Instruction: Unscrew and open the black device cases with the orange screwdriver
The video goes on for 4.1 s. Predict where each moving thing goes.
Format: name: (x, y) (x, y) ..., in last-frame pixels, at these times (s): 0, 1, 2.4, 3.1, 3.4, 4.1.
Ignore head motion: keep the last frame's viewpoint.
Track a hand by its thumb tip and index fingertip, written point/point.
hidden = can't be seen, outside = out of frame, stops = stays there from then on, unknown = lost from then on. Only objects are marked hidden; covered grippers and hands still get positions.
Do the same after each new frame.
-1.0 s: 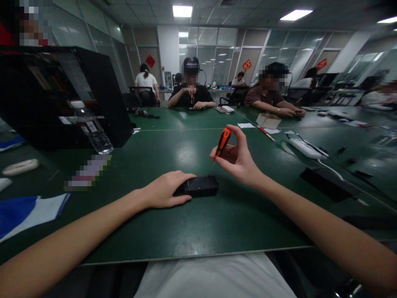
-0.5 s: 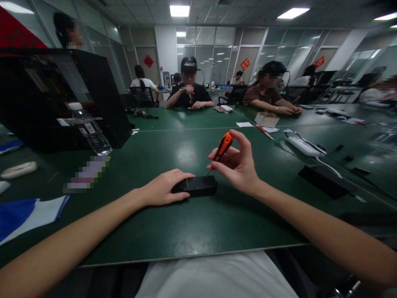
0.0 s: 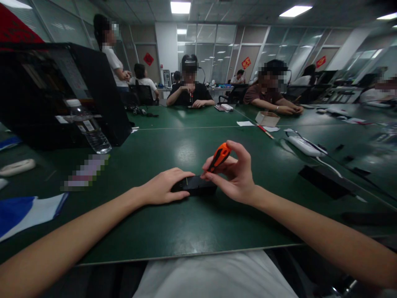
orange and black screwdriver: (215, 161) (212, 156) (214, 155) (214, 155) (211, 163) (206, 181)
black device case with green circuit board: (197, 187) (197, 187) (197, 186) (197, 187) (192, 195) (186, 189)
flat black case lid: (197, 181) (197, 181) (197, 180) (197, 181) (194, 191) (187, 185)
right hand: (209, 179)/(226, 145) (208, 170)/(221, 135) (209, 168)/(219, 134) (208, 169)/(219, 137) (207, 169)/(216, 151) (207, 187)/(202, 185)

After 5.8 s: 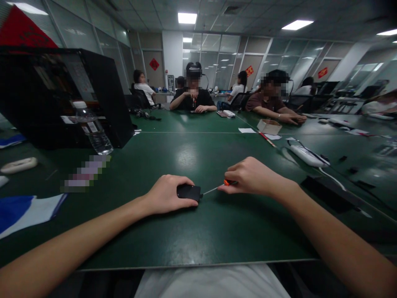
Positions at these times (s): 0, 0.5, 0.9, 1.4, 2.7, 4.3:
orange and black screwdriver: (226, 183) (223, 183) (224, 182) (216, 186) (209, 185) (214, 173)
left hand: (198, 205)/(194, 190) (197, 205)/(195, 190) (197, 200)/(192, 187) (199, 200)/(194, 188) (190, 204)/(193, 184) (188, 198)/(189, 184)
right hand: (221, 186)/(235, 184) (214, 189)/(230, 187) (214, 188)/(230, 181) (206, 198)/(218, 191) (207, 187)/(205, 185) (213, 176)/(215, 174)

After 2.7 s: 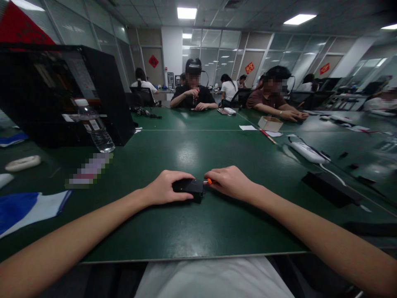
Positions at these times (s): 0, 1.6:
orange and black screwdriver: (210, 181) (215, 170)
right hand: (208, 183)/(206, 181) (214, 173)/(216, 170)

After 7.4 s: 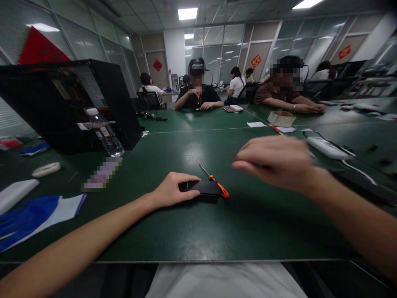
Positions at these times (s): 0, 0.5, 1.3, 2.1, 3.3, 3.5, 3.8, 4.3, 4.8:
flat black case lid: (202, 186) (199, 185) (198, 183) (200, 177) stops
left hand: (199, 194)/(201, 182) (199, 194)/(201, 181) (198, 191)/(201, 179) (193, 177)/(196, 177) (188, 169)/(191, 177) (188, 169)/(189, 180) (188, 170)/(189, 179) (188, 170)/(190, 180) (188, 170)/(192, 175)
right hand: (232, 178)/(228, 173) (211, 197)/(205, 184) (212, 192)/(205, 181) (213, 179)/(209, 179) (211, 176)/(209, 180) (211, 177)/(208, 176) (213, 176)/(209, 175) stops

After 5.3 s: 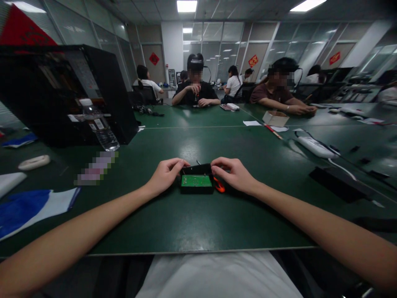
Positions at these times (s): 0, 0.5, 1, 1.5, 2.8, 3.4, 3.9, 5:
black device case with green circuit board: (197, 184) (197, 184) (197, 184) (197, 184) (197, 183) (265, 134) hidden (296, 154)
flat black case lid: (198, 169) (198, 171) (198, 169) (198, 168) (186, 155) (181, 152) (189, 165) (297, 137)
left hand: (185, 162)/(190, 168) (187, 164)/(190, 165) (189, 168)/(192, 167) (190, 169)/(193, 171) (180, 156)/(182, 162) (176, 152)/(178, 157) (183, 160)/(183, 157) (192, 173)/(196, 169)
right hand: (212, 169)/(209, 170) (210, 171)/(209, 174) (211, 170)/(209, 170) (211, 172)/(210, 169) (201, 195)/(201, 153) (262, 138)/(265, 127) unknown

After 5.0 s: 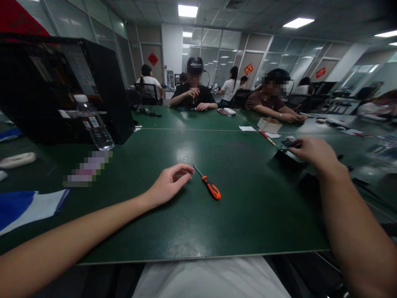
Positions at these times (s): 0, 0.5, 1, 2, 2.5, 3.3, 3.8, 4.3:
orange and black screwdriver: (208, 185) (200, 185) (190, 190) (190, 189) (191, 189) (194, 183) (189, 166) (216, 149)
flat black case lid: (292, 144) (293, 150) (292, 152) (291, 155) (293, 155) (293, 155) (293, 155) hidden
black device case: (312, 184) (312, 184) (312, 184) (312, 184) (312, 184) (286, 183) (202, 188) (201, 187)
left hand: (191, 176)/(194, 172) (191, 178)/(195, 178) (191, 179)/(195, 182) (191, 180)/(195, 183) (186, 184)/(198, 184) (191, 186)/(196, 183) (186, 171)/(190, 167) (201, 197)/(203, 176)
right hand: (289, 148)/(290, 147) (289, 154)/(290, 153) (293, 149)/(291, 148) (285, 151)/(281, 151) (294, 149)/(290, 149) (288, 187)/(294, 187) (202, 191)/(204, 178) (207, 150)/(214, 149)

